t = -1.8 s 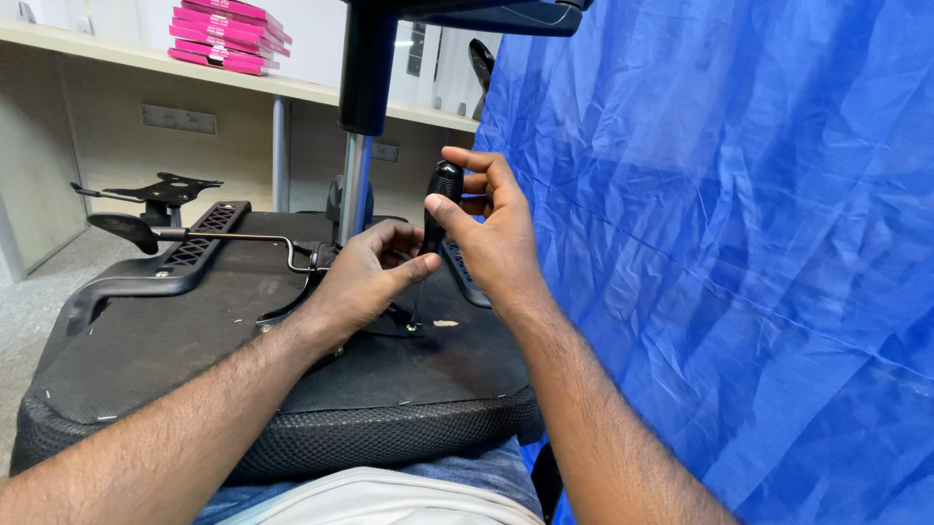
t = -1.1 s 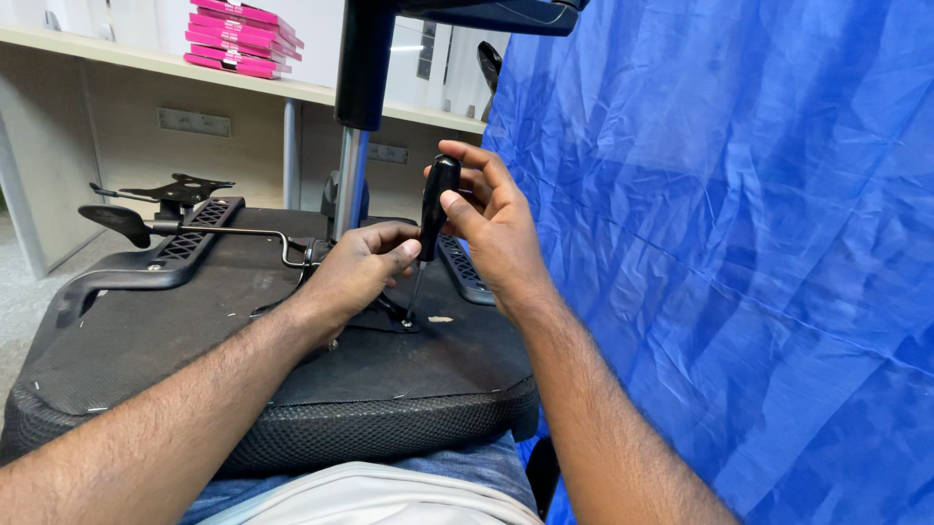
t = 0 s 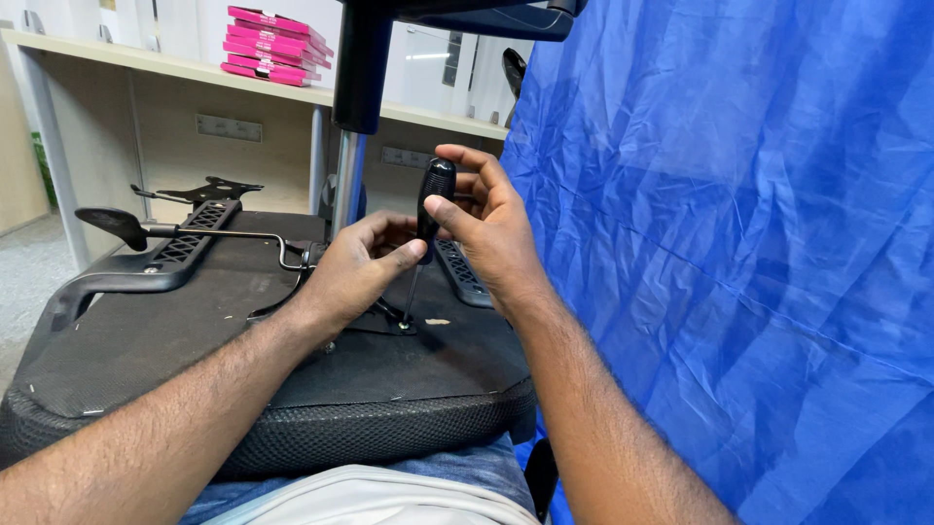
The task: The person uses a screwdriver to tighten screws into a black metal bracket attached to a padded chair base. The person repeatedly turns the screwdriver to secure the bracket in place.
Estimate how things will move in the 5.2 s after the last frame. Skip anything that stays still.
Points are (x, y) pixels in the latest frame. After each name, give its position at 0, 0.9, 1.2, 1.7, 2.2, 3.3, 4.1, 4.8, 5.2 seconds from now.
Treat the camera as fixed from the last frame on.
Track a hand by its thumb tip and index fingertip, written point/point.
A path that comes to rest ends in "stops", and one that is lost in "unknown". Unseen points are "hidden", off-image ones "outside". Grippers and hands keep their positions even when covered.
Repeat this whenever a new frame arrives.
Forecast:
upturned black padded office chair: (277, 338) (277, 338) (277, 338) (277, 338) (277, 338) (277, 338) (277, 338) (279, 340) (314, 333)
left hand: (420, 243)/(423, 224) (411, 239)/(428, 238) (427, 246)/(409, 210) (415, 232)/(413, 206) (432, 236)/(416, 199) (423, 234)/(415, 202) (418, 227)/(413, 199) (340, 179)/(326, 188) (363, 188)/(365, 217)
right hand: (431, 203)/(441, 155) (431, 194)/(426, 148) (410, 194)/(437, 159) (429, 187)/(442, 142) (414, 197)/(424, 148) (422, 198)/(436, 152) (431, 198)/(439, 145) (421, 205)/(417, 225) (399, 215)/(380, 229)

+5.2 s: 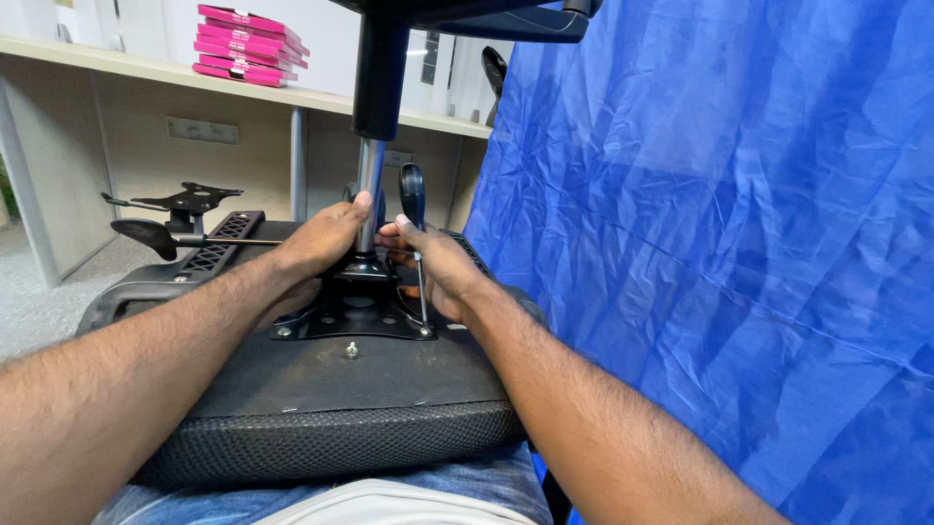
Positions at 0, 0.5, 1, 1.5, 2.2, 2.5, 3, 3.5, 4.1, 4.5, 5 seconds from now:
black-handled screwdriver: (416, 233) (450, 243) (456, 233) (452, 237) (469, 240) (448, 226) (448, 225) (452, 230) (448, 230) (444, 232) (431, 232)
upturned black padded office chair: (321, 344) (309, 326) (313, 322) (313, 327) (294, 342) stops
left hand: (365, 194)/(365, 223) (364, 182)/(379, 222) (371, 181)/(382, 222) (368, 181)/(384, 217) (385, 211)/(372, 215) (434, 266)/(427, 265) (436, 278)/(429, 277) (441, 283)/(432, 283) (439, 283)/(431, 284) (436, 284)/(431, 286) (437, 243)/(432, 240)
right hand: (404, 221)/(384, 236) (445, 216)/(424, 223) (453, 203)/(430, 208) (448, 211)/(427, 223) (474, 216)/(449, 234) (441, 214)/(425, 227) (436, 215)/(425, 229) (441, 220)/(430, 234) (448, 211)/(450, 202) (457, 180)/(449, 150) (410, 184)/(430, 152)

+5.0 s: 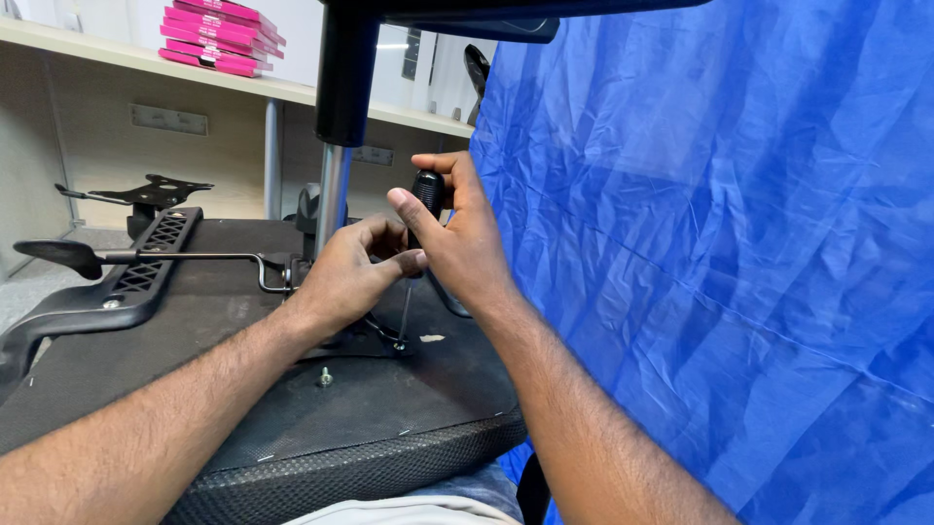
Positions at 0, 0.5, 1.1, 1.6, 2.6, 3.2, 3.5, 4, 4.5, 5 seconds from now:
right hand: (397, 197)/(418, 164) (429, 205)/(420, 159) (401, 198)/(417, 163) (419, 212)/(428, 162) (418, 216)/(440, 167) (440, 203)/(425, 161) (419, 205)/(431, 161) (432, 200)/(416, 162) (397, 212)/(419, 172) (428, 203)/(420, 163)

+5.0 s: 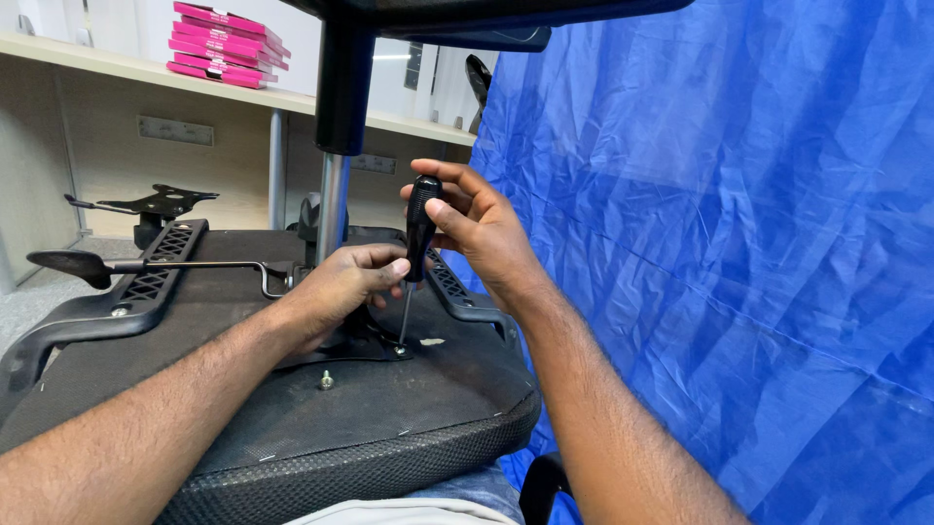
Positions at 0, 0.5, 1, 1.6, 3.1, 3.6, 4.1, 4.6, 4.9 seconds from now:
left hand: (408, 263)/(424, 270) (414, 272)/(416, 266) (416, 266)/(419, 262) (411, 266)/(427, 273) (425, 268)/(412, 257) (406, 256)/(419, 249) (422, 266)/(414, 250) (410, 259)/(420, 256) (424, 273)/(413, 251)
right hand: (428, 205)/(420, 166) (412, 198)/(421, 173) (429, 206)/(430, 170) (438, 210)/(424, 168) (412, 206)/(431, 168) (434, 218)/(426, 167) (414, 218)/(425, 171) (431, 218)/(424, 168) (414, 223)/(427, 174)

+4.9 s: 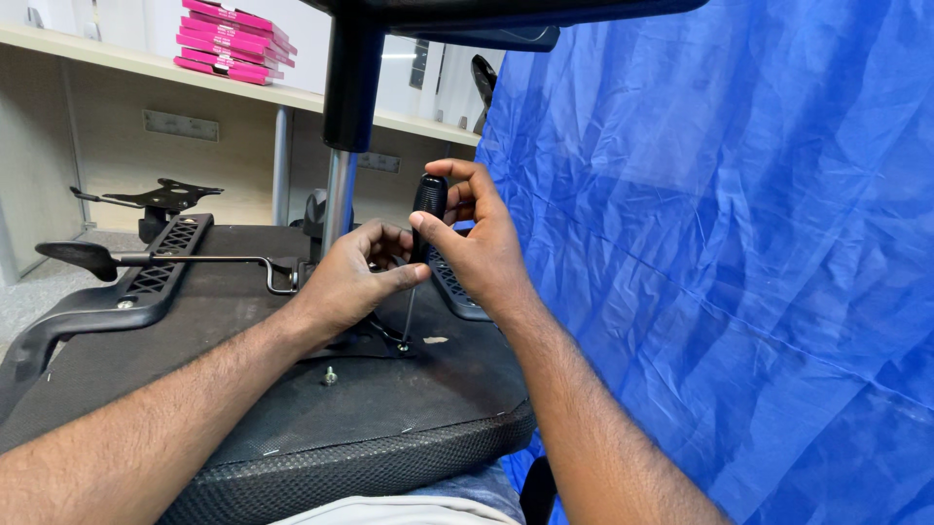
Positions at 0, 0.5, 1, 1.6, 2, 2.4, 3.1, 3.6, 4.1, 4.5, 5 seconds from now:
right hand: (418, 219)/(431, 171) (439, 217)/(428, 164) (414, 218)/(433, 166) (445, 215)/(435, 168) (412, 213)/(442, 170) (443, 213)/(433, 167) (415, 220)/(447, 174) (435, 216)/(432, 168) (430, 214)/(440, 165) stops

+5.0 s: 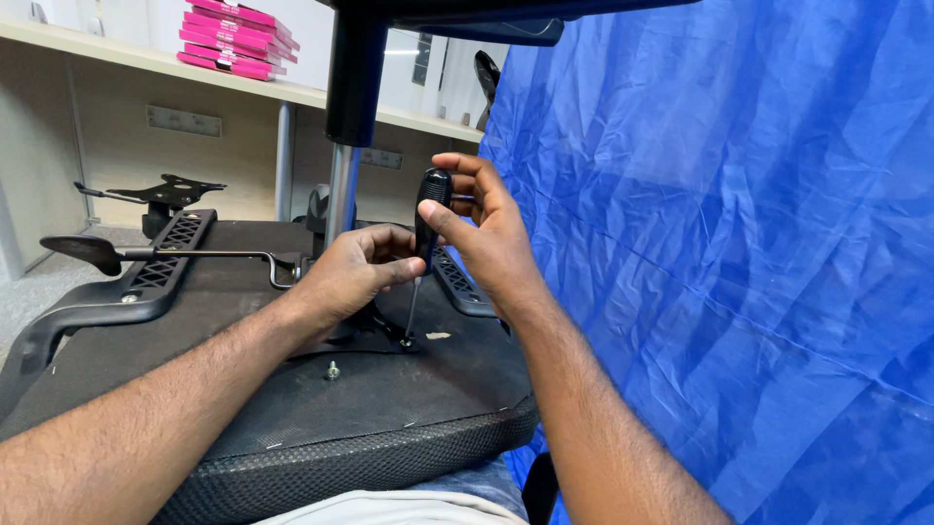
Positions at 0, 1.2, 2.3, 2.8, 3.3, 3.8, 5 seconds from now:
black-handled screwdriver: (425, 245) (425, 249) (424, 249) (422, 244) (422, 243) (414, 235) (401, 239)
silver screw: (406, 343) (404, 345) (406, 343) (403, 342) (405, 337) (403, 333) (386, 332)
left hand: (422, 265)/(425, 252) (414, 261)/(426, 259) (426, 266)/(424, 259) (416, 256)/(424, 252) (425, 262)/(419, 253) (405, 251)/(409, 243) (402, 256)/(394, 247)
right hand: (425, 209)/(437, 163) (441, 209)/(429, 160) (424, 210)/(440, 170) (444, 202)/(433, 160) (421, 205)/(432, 168) (434, 199)/(424, 150) (396, 199)/(407, 162)

